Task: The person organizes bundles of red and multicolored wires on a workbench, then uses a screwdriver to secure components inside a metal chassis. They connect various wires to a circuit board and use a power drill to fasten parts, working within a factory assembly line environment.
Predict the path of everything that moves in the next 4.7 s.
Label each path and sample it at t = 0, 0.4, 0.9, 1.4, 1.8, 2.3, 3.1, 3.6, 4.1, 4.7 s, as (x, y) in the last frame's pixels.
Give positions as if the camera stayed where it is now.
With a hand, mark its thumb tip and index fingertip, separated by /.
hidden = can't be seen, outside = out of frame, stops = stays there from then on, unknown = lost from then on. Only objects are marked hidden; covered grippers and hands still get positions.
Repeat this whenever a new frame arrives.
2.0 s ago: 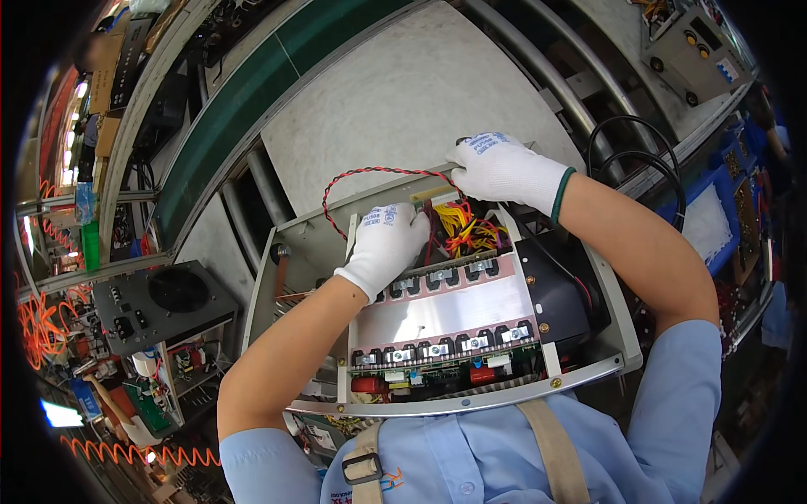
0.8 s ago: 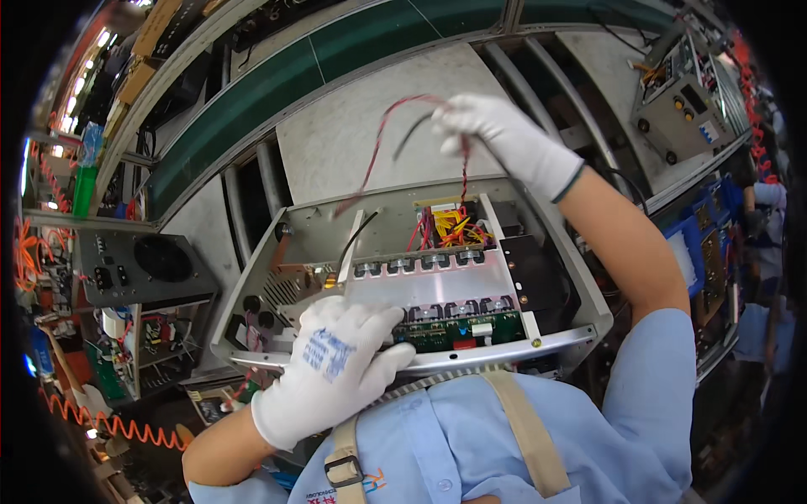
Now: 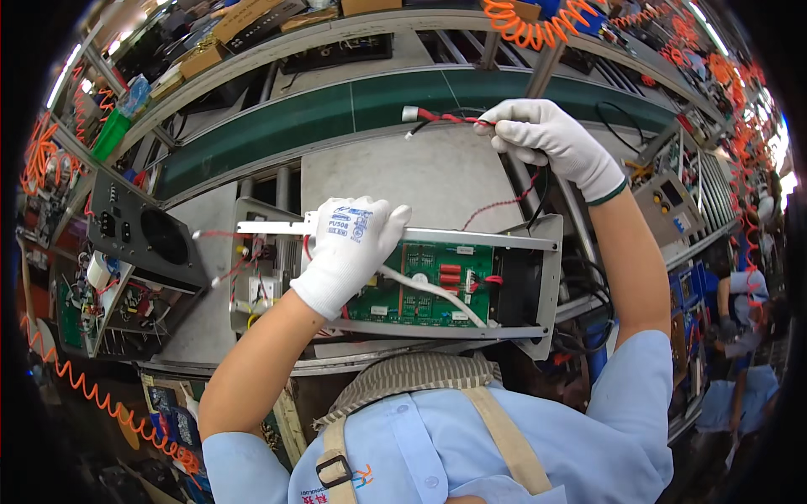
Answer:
gray metal chassis with green circuit board: (397, 277) (395, 241) (411, 238) stops
red and black twisted wire: (523, 189) (471, 180) (450, 209) (382, 193) (390, 205) (440, 227) (371, 191) (396, 177) stops
black sleeved cable: (545, 189) (447, 165) (420, 190) (416, 166) (411, 134) (399, 170) (546, 156) (577, 140) (518, 183) (516, 195)
left hand: (399, 216)/(382, 225) (369, 183)/(366, 177) (409, 237)/(400, 230) (318, 200)/(325, 207) (332, 211)/(337, 204) (351, 152)/(355, 132) (312, 211)/(316, 197) (483, 236)/(487, 217) (503, 246)/(501, 231) (507, 226)/(503, 219)
right hand: (495, 136)/(481, 133) (472, 160)/(462, 165) (454, 168)/(442, 177) (419, 145)/(401, 131) (378, 200)/(371, 187) (392, 214)/(382, 207) (539, 70)/(525, 34) (575, 62)/(562, 50) (539, 157)/(528, 160) (542, 171)/(525, 166)

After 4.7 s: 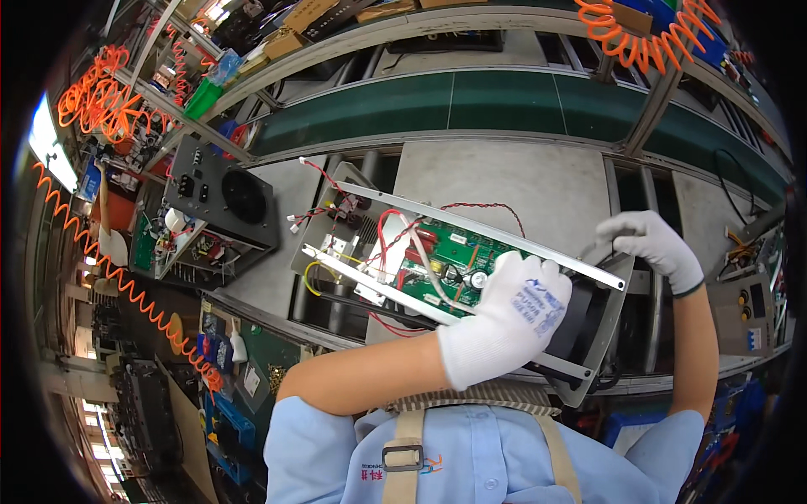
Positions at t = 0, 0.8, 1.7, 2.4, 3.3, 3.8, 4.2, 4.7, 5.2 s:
black sleeved cable: (590, 256) (467, 259) stops
multicolored wire harness with white connectors: hidden hidden hidden hidden outside outside outside (471, 406) (415, 341)
left hand: (542, 306)/(540, 297) (279, 195)/(281, 159) (420, 284)/(434, 254) (437, 254)/(427, 238) (431, 251)/(426, 233) (430, 249)/(424, 226) (425, 232)/(429, 218) (397, 348)/(417, 330) (400, 337)/(416, 316)
right hand: (619, 244)/(604, 230) (509, 358)/(512, 322) outside outside outside outside outside (475, 402)/(478, 389) (431, 356)/(425, 319)

